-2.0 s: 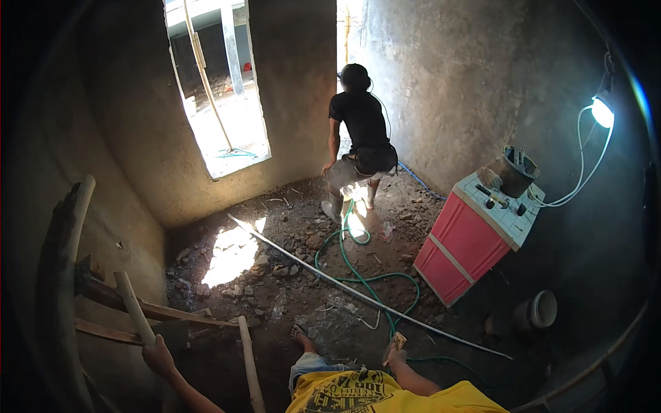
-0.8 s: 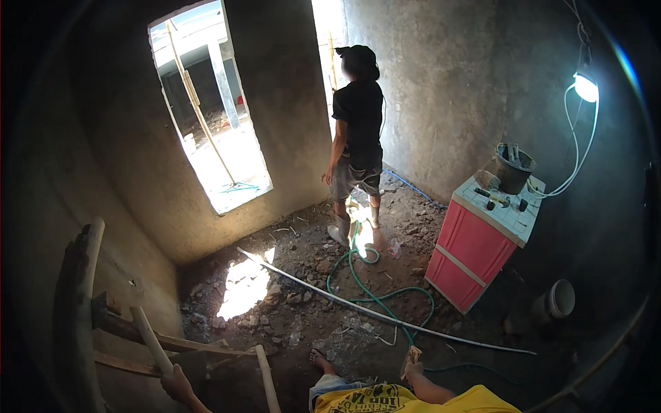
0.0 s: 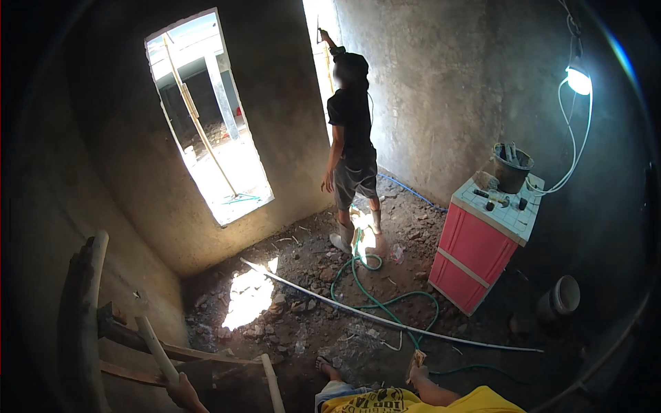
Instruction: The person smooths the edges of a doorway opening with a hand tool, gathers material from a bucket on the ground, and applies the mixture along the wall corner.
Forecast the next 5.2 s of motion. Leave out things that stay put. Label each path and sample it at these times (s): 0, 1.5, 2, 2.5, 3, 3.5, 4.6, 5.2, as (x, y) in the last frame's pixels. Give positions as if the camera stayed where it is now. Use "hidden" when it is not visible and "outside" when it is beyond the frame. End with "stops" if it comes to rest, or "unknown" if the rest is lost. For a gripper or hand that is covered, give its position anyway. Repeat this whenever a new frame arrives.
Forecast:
dark flat hand trowel: (319, 31) (306, 34) hidden hidden hidden (355, 136) (356, 150) (347, 161)

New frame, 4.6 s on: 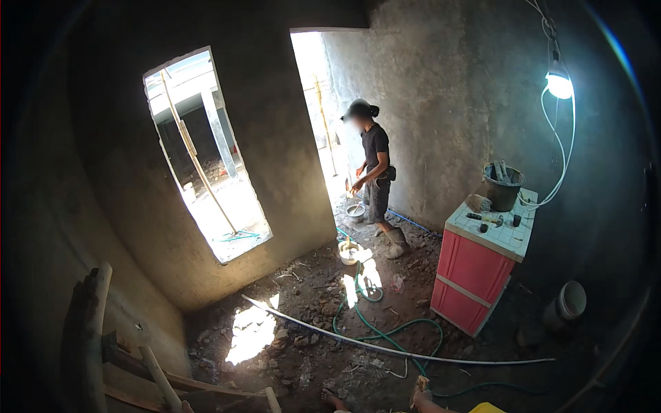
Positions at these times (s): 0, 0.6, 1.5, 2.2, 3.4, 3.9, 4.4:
dark flat hand trowel: (349, 188) (342, 199) (336, 205) (327, 150) (321, 157) (328, 164) (327, 172)

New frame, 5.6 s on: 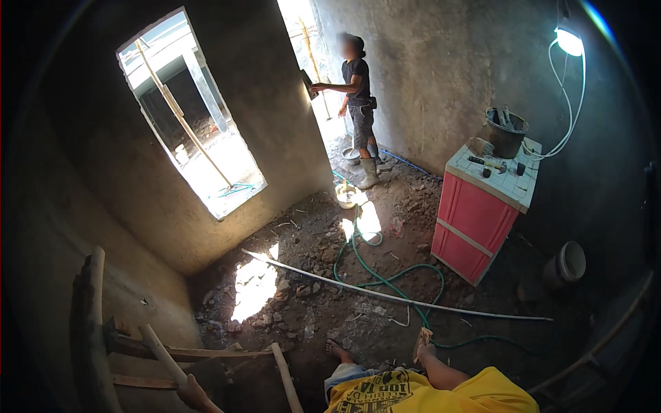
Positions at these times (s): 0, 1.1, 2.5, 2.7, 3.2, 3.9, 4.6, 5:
dark flat hand trowel: (309, 85) (296, 35) (320, 66) (311, 68) (295, 64) (288, 23) (284, 28) (298, 43)

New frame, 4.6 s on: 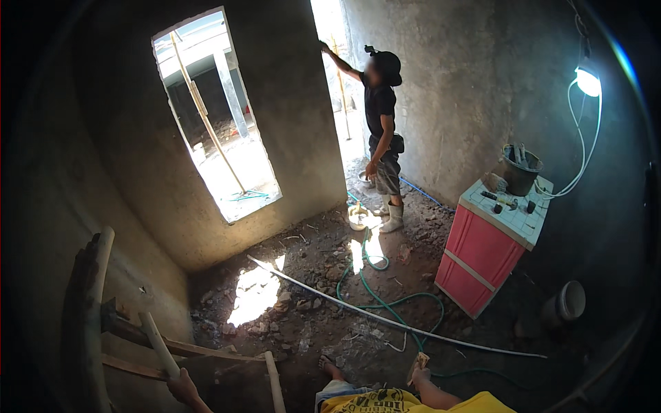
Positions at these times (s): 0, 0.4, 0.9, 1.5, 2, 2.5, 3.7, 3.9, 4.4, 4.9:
dark flat hand trowel: (320, 45) (331, 61) (337, 110) (335, 65) (343, 144) (331, 65) (340, 87) (347, 130) (352, 186) (345, 148)

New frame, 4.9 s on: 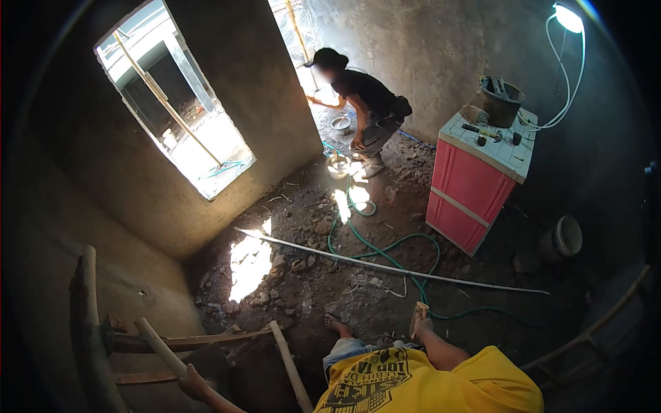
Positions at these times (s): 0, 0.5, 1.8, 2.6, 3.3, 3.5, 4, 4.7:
dark flat hand trowel: (308, 98) (287, 4) (327, 77) (314, 105) (282, 57) (274, 29) (305, 83) (265, 8)

